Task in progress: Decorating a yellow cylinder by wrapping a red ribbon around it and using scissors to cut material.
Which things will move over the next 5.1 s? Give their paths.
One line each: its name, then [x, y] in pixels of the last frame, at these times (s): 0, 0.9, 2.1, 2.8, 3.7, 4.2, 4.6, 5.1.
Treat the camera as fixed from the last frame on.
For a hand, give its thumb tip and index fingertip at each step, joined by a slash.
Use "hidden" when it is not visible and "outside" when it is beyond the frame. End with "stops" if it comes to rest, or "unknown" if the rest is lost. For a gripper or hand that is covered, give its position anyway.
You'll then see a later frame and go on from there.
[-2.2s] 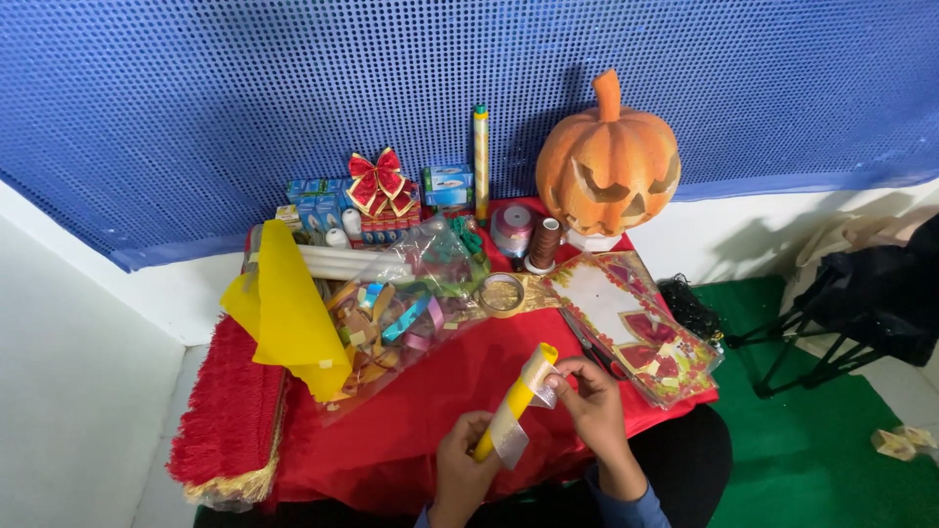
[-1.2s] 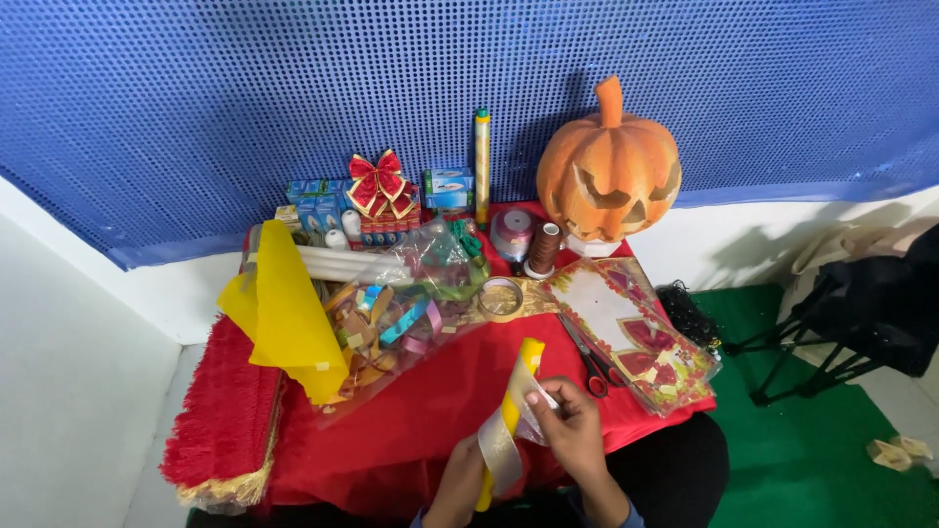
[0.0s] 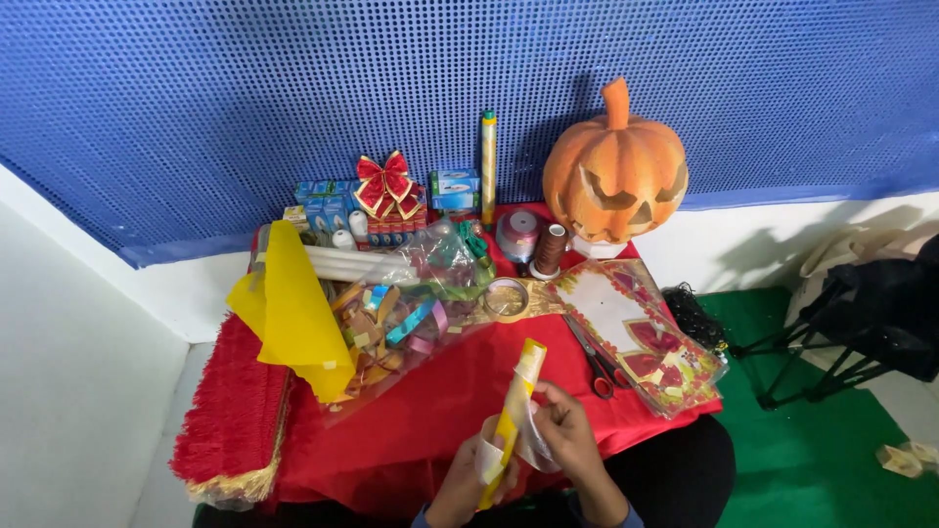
yellow cylinder: [511, 422] [513, 424] [497, 422] [496, 432] [484, 420] [494, 408] [492, 411] [485, 422]
shiny pale pink ribbon strip: [525, 428] [521, 427] [526, 418] [512, 437] [503, 429] [502, 432] [491, 429] [505, 425]
left hand: [506, 435]/[516, 445] [511, 424]/[512, 394] [501, 425]/[501, 400] [502, 429]/[506, 414] [502, 419]/[486, 396] [501, 417]/[494, 389] [500, 424]/[479, 385] [497, 424]/[491, 381]
right hand: [528, 405]/[517, 389] [523, 404]/[517, 393] [528, 405]/[523, 409] [513, 425]/[505, 424] [513, 416]/[516, 399] [502, 421]/[494, 412] [492, 419]/[488, 421] [533, 403]/[529, 396]

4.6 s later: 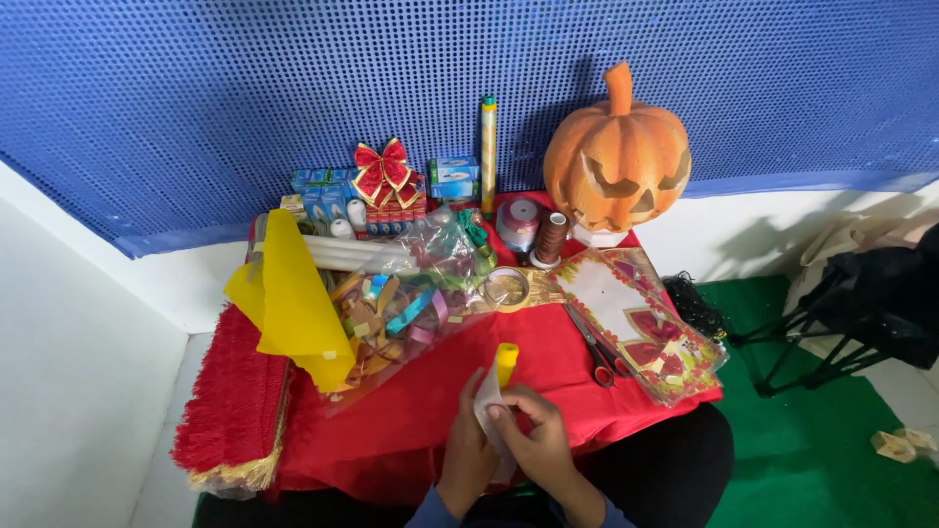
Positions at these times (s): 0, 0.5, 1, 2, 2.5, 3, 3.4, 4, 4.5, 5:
yellow cylinder: [493, 399] [486, 410] [484, 409] [488, 413] [490, 414] [492, 415] [491, 420] [491, 423] [481, 455] [481, 459]
shiny pale pink ribbon strip: [491, 417] [506, 413] [516, 404] [518, 422] [521, 424] [520, 424] [517, 425] [518, 434] [520, 434] [537, 433]
left hand: [501, 412]/[480, 373] [497, 412]/[491, 369] [502, 414]/[509, 385] [489, 410]/[502, 378] [491, 414]/[494, 370] [492, 415]/[508, 374] [495, 420]/[511, 379] [512, 410]/[514, 401] [508, 410]/[506, 404] [498, 402]/[503, 420]
right hand: [493, 407]/[489, 409] [534, 391]/[530, 384] [513, 392]/[534, 368] [519, 395]/[518, 383] [522, 392]/[527, 389] [518, 398]/[517, 381] [517, 403]/[512, 387] [521, 404]/[518, 384] [525, 406]/[520, 406] [530, 407]/[525, 408]

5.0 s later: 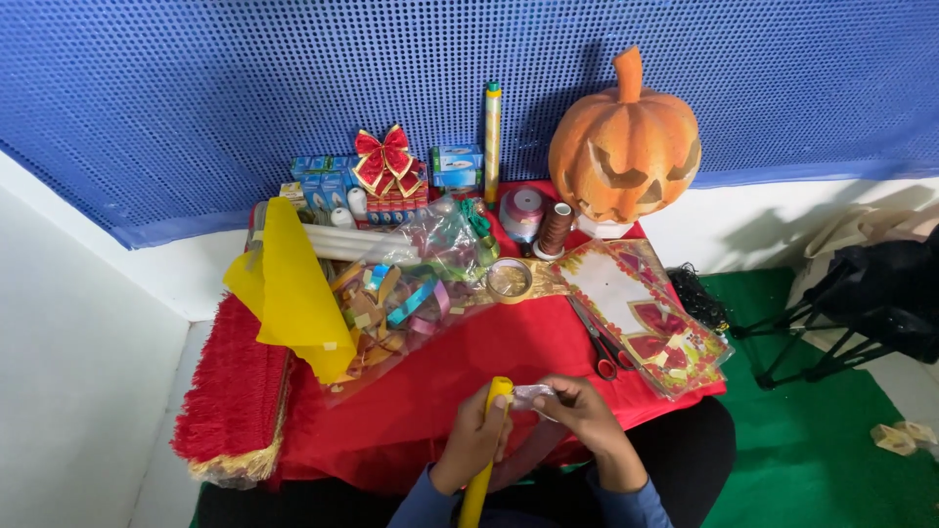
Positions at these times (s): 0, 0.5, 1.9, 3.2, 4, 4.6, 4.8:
yellow cylinder: [484, 452] [481, 451] [474, 445] [465, 445] [465, 444] [454, 450] [450, 450]
shiny pale pink ribbon strip: [540, 427] [548, 426] [529, 430] [506, 432] [504, 433] [492, 438] [489, 442]
left hand: [502, 395]/[506, 413] [486, 388]/[508, 397] [487, 389]/[501, 391] [500, 405]/[499, 397] [501, 405]/[501, 401] [493, 404]/[490, 409] [496, 409]/[484, 409]
right hand: [534, 401]/[528, 401] [546, 386]/[543, 387] [530, 402]/[532, 406] [607, 306]/[610, 310] [588, 308]/[605, 282] [496, 408]/[491, 393] [495, 402]/[490, 393]

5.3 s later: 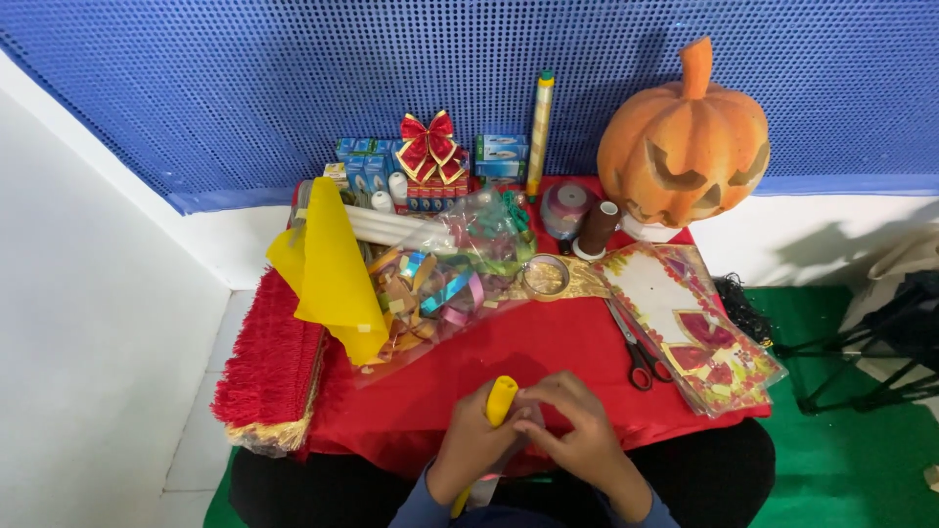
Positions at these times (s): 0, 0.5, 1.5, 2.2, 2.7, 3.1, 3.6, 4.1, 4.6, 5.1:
shiny pale pink ribbon strip: [519, 437] [513, 444] [522, 436] [523, 437] [521, 442] [520, 440] [517, 437] [516, 433] [509, 424] [507, 422]
black-handled scissors: [634, 348] [634, 348] [634, 348] [634, 348] [634, 348] [634, 348] [631, 347] [630, 359] [586, 412] [573, 418]
left hand: [530, 412]/[513, 412] [528, 406]/[521, 409] [526, 406]/[528, 403] [529, 406]/[527, 406] [527, 407]/[526, 404] [527, 406]/[526, 404] [525, 405]/[525, 402] [523, 401]/[522, 401] [511, 390]/[511, 390] [512, 385]/[511, 391]
right hand: [516, 422]/[517, 395] [541, 395]/[537, 396] [554, 384]/[554, 393] [557, 383]/[559, 397] [557, 381]/[559, 395] [566, 374]/[570, 395] [629, 363]/[635, 364] [631, 381]/[642, 371] [591, 449]/[588, 410] [596, 451]/[580, 410]

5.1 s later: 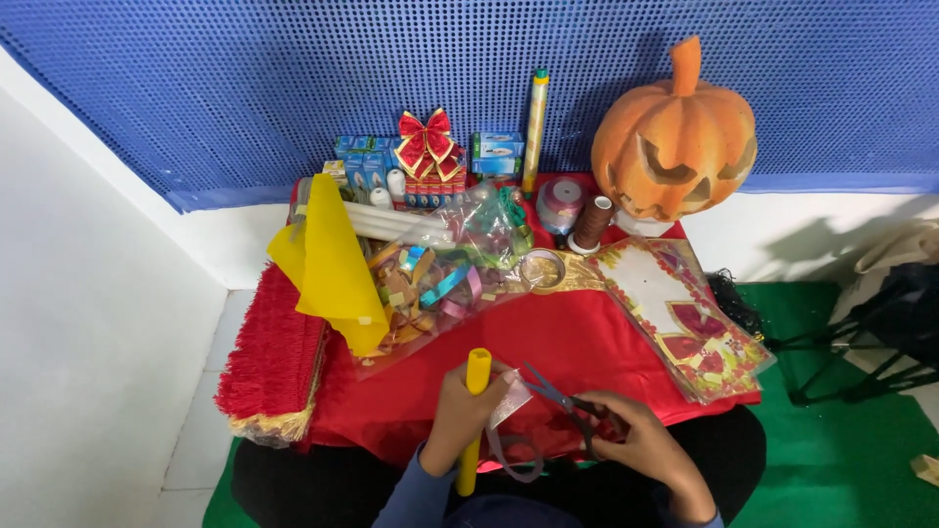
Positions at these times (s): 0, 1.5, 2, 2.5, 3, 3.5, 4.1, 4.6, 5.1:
black-handled scissors: [569, 405] [572, 406] [559, 421] [559, 415] [558, 412] [555, 415] [548, 410] stops
right hand: [592, 437]/[576, 398] [578, 444]/[571, 402] [568, 469]/[556, 414] [564, 461]/[555, 409] [564, 461]/[553, 408] [566, 466]/[555, 408] [558, 460]/[547, 409] stops

